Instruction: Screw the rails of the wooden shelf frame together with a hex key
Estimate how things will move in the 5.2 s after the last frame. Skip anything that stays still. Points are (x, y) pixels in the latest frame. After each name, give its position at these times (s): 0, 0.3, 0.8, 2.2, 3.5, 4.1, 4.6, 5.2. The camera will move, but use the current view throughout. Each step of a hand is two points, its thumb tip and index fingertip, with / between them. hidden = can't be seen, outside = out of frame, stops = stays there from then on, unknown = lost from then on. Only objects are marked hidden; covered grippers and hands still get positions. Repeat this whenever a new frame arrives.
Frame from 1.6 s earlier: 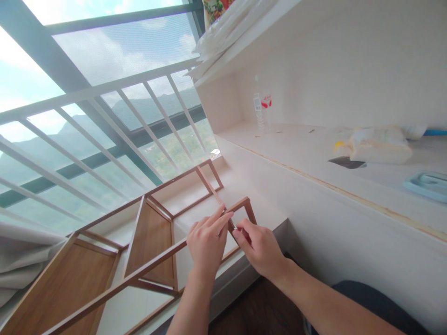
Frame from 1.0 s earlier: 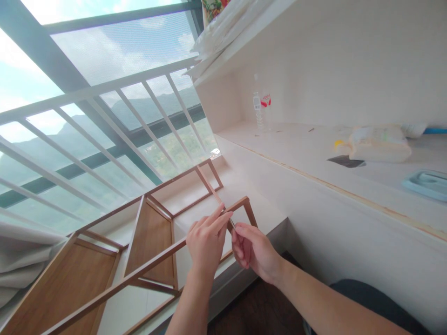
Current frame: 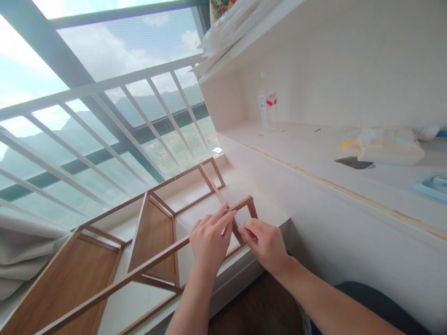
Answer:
left hand: (230, 219)/(236, 214) (230, 221)/(236, 214) (231, 220)/(236, 216) (231, 219)/(236, 215) (231, 219)/(236, 215) (230, 219)/(236, 216) (231, 218)/(236, 216) (227, 216)/(228, 206)
right hand: (242, 229)/(247, 238) (239, 229)/(239, 243) (237, 228)/(239, 237) (242, 224)/(247, 240) (242, 231)/(246, 236) (239, 230)/(247, 243) (241, 224)/(240, 239) (242, 228)/(234, 230)

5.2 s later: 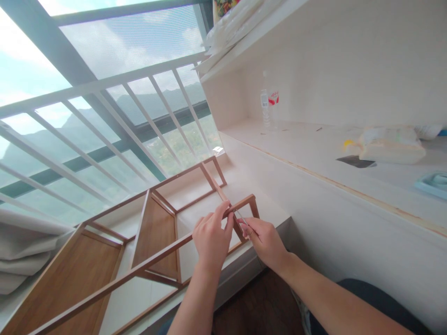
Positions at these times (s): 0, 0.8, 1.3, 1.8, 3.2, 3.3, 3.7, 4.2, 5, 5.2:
right hand: (243, 225)/(235, 227) (240, 227)/(241, 238) (240, 227)/(244, 240) (239, 228)/(246, 241) (239, 217)/(234, 236) (243, 214)/(232, 232) (238, 215)/(225, 221) (244, 219)/(251, 238) (239, 220)/(242, 229) (236, 223)/(242, 231)

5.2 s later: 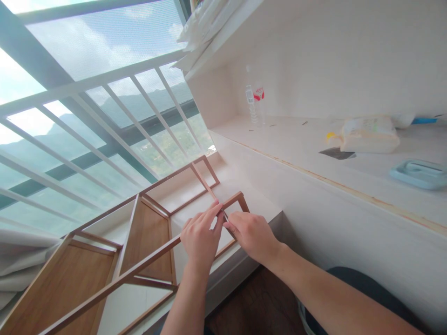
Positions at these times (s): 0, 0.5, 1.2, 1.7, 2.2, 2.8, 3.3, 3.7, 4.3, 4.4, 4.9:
small metal hex key: (226, 216) (225, 219) (226, 216) (225, 214) (224, 215) (226, 218) (229, 225) (231, 218) stops
right hand: (224, 223)/(231, 230) (227, 216)/(224, 238) (228, 215)/(235, 235) (225, 217)/(232, 226) (223, 217)/(231, 240) (233, 210)/(237, 233) (230, 227)/(242, 240) (236, 222)/(244, 233) stops

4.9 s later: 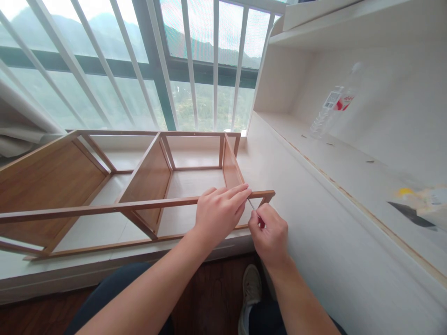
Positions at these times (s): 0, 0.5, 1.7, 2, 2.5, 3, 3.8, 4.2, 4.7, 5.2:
right hand: (254, 212)/(259, 229) (251, 212)/(253, 227) (258, 210)/(247, 229) (258, 211)/(247, 230) (258, 213)/(250, 229) (255, 214)/(246, 228) (250, 216)/(250, 234) (247, 217)/(251, 232) (250, 215)/(253, 232) (252, 213)/(256, 231)

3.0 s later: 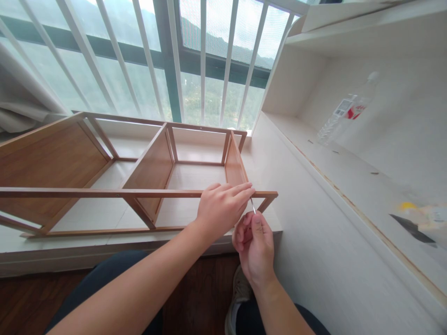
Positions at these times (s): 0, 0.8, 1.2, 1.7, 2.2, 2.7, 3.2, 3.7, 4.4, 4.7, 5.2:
right hand: (257, 213)/(247, 226) (251, 214)/(249, 232) (248, 215)/(250, 231) (251, 213)/(252, 230) (254, 212)/(255, 230) (253, 213)/(255, 230) (253, 213)/(253, 229) (251, 214)/(253, 230) (251, 214)/(254, 228) (251, 214)/(255, 228) (255, 211)/(256, 227)

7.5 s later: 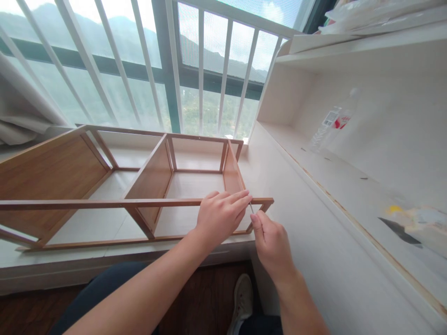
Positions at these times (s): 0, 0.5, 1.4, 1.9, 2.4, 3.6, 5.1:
right hand: (253, 216)/(256, 234) (253, 217)/(258, 234) (252, 218)/(257, 235) (249, 221)/(257, 236) (251, 220)/(249, 234) (250, 222)/(244, 227) (247, 221)/(242, 240)

